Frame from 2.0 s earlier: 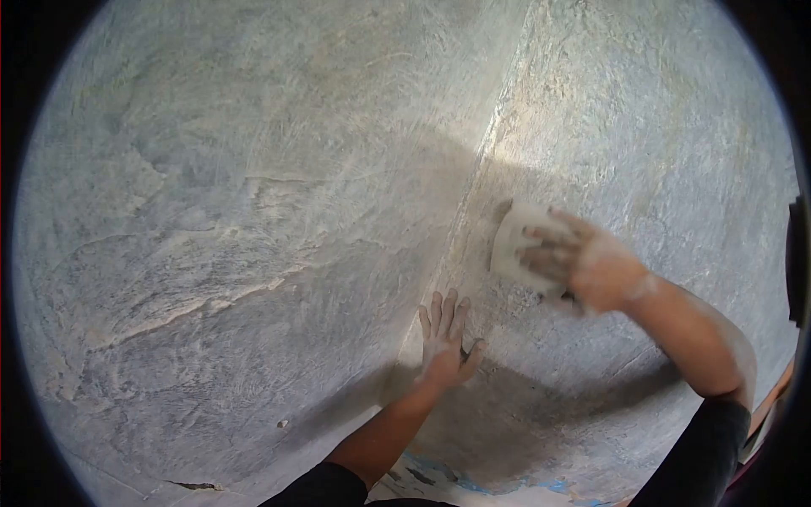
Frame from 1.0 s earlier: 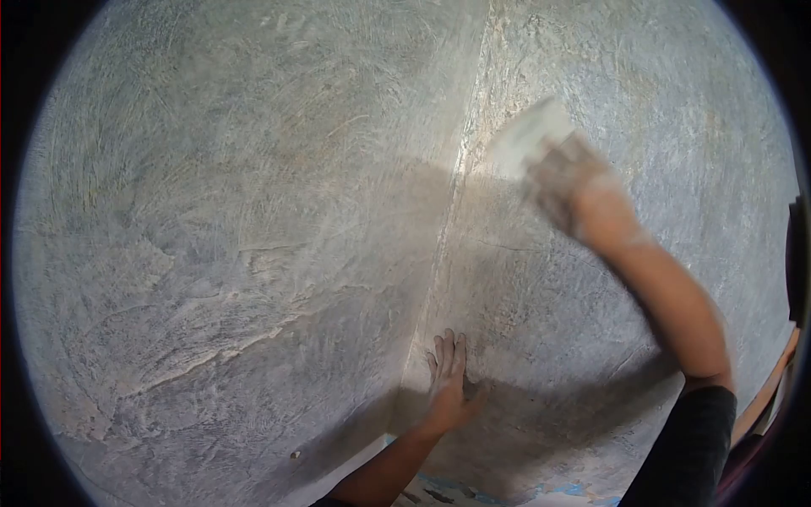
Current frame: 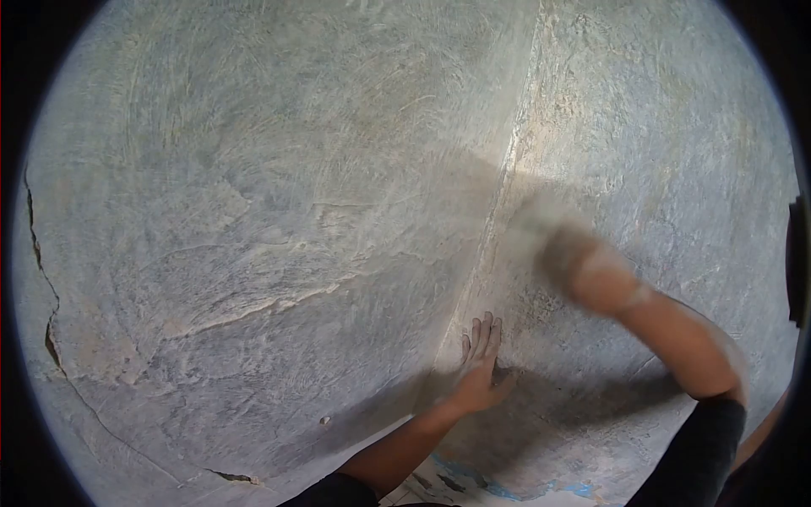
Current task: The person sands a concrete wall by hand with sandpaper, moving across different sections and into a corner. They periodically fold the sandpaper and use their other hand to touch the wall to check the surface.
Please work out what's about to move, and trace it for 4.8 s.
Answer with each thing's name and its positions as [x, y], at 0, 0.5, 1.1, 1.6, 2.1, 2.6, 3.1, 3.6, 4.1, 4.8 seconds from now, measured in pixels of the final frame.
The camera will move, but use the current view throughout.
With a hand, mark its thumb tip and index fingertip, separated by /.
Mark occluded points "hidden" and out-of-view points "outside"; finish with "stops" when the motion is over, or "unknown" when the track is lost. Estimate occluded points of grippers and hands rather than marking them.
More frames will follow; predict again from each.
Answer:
folded sandpaper sheet: [547, 233] [577, 182] [559, 229] [548, 239] [615, 164] [541, 297] [614, 171] [529, 274] [596, 192] [528, 312]
right hand: [563, 242]/[565, 231] [577, 240]/[575, 234] [551, 274]/[548, 268] [559, 271]/[555, 262] [609, 199]/[604, 190] [558, 285]/[565, 284] [582, 229]/[580, 218] [559, 242]/[550, 225] [590, 234]/[590, 213] [552, 303]/[550, 298]

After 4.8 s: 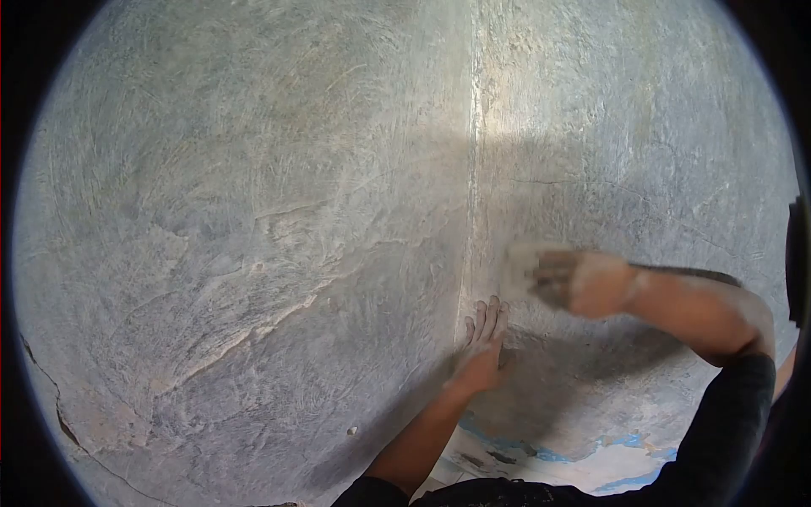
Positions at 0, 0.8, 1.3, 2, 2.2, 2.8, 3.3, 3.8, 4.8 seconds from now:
folded sandpaper sheet: [535, 273] [534, 191] [570, 130] [609, 159] [573, 220] [580, 252] [564, 370] [579, 421] [599, 405]
right hand: [559, 258]/[556, 252] [551, 215]/[548, 206] [574, 171]/[567, 155] [607, 201]/[598, 179] [590, 258]/[579, 246] [587, 296]/[577, 284] [572, 406]/[567, 403] [606, 402]/[588, 407] [673, 456]/[666, 448]

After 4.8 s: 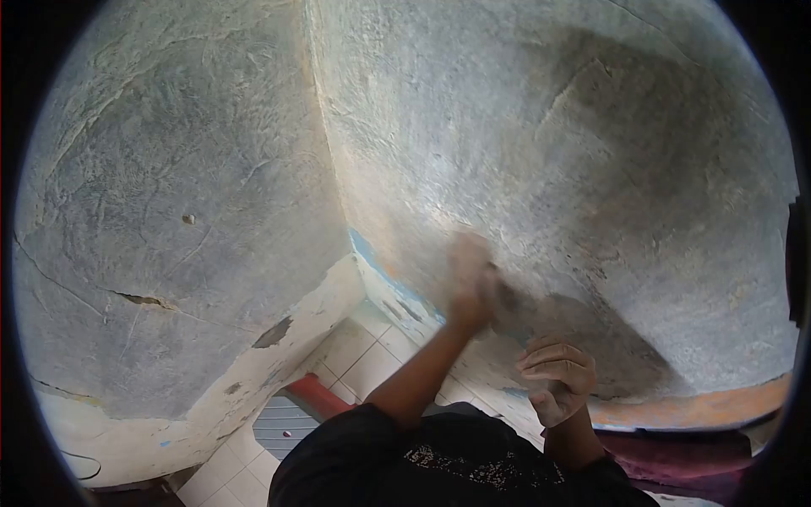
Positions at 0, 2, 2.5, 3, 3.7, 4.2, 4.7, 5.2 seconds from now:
folded sandpaper sheet: [474, 264] [553, 339] [543, 363] [541, 369] [567, 354] [535, 371] [555, 372] [558, 368]
left hand: [499, 279]/[484, 242] [591, 376]/[587, 351] [570, 395]/[571, 372] [549, 378]/[542, 363] [561, 370]/[552, 352] [551, 387]/[537, 366] [571, 380]/[548, 361] [572, 377]/[544, 358]
right hand: [529, 398]/[528, 375] [673, 469]/[664, 468] [652, 470]/[643, 466] [585, 466]/[579, 460] [578, 437]/[572, 428] [601, 434]/[590, 426] [602, 430]/[588, 425] [598, 425]/[583, 420]

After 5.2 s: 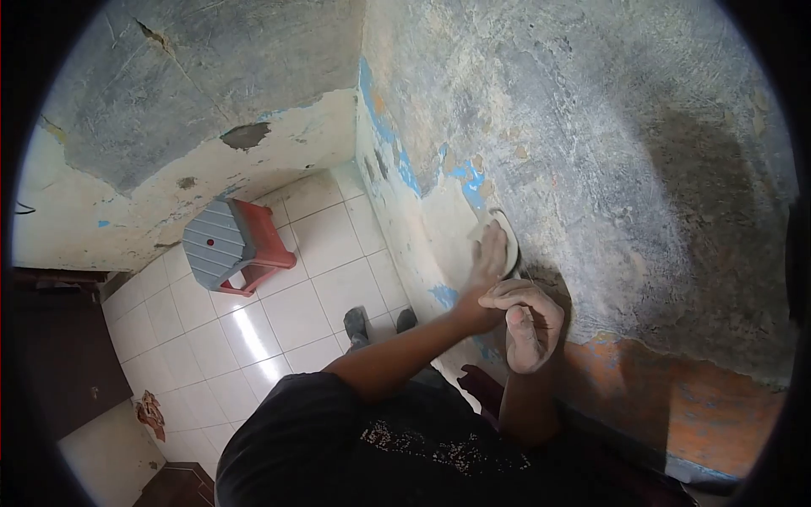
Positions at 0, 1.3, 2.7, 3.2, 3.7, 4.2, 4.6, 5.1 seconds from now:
folded sandpaper sheet: [497, 246] [444, 164] outside hidden hidden hidden hidden hidden
left hand: [510, 271]/[485, 220] [464, 201]/[458, 170] [551, 5]/outside unknown
right hand: [516, 312]/[497, 300] [507, 293]/[488, 282] [728, 103]/[674, 41] unknown

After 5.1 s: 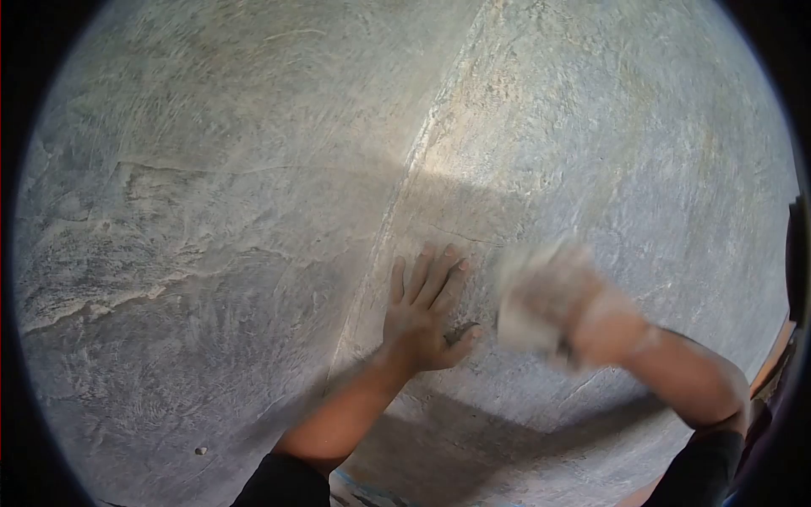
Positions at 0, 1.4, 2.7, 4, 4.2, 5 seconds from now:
folded sandpaper sheet: [539, 298] [557, 357] [677, 413] [625, 478] outside outside
left hand: [475, 327]/[463, 263] [484, 366]/[466, 315] unknown
right hand: [563, 287]/[553, 225] [598, 330]/[583, 305] [677, 432]/[675, 424] [627, 498]/[624, 493] outside [369, 494]/[333, 505]

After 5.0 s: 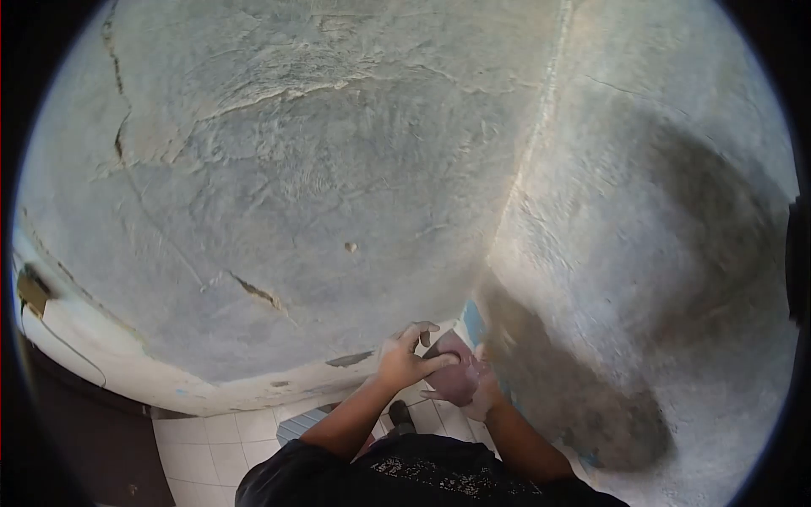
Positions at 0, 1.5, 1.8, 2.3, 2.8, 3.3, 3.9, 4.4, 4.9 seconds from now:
folded sandpaper sheet: [452, 368] [462, 159] [460, 186] [461, 181] [461, 129] [450, 183] [446, 235] [448, 213] [463, 211]
left hand: [454, 359]/[437, 329] [391, 265]/[411, 242] [390, 267]/[411, 246] [390, 273]/[409, 247] [391, 276]/[409, 251] [395, 284]/[406, 251] [390, 286]/[396, 258] [387, 293]/[393, 270] [389, 288]/[398, 265]
right hand: [476, 347]/[440, 346] [446, 174]/[464, 136] [445, 198]/[465, 165] [445, 193]/[461, 164] [433, 158]/[455, 121] [422, 197]/[450, 163] [424, 240]/[450, 214] [420, 226]/[457, 193] [437, 222]/[463, 191]

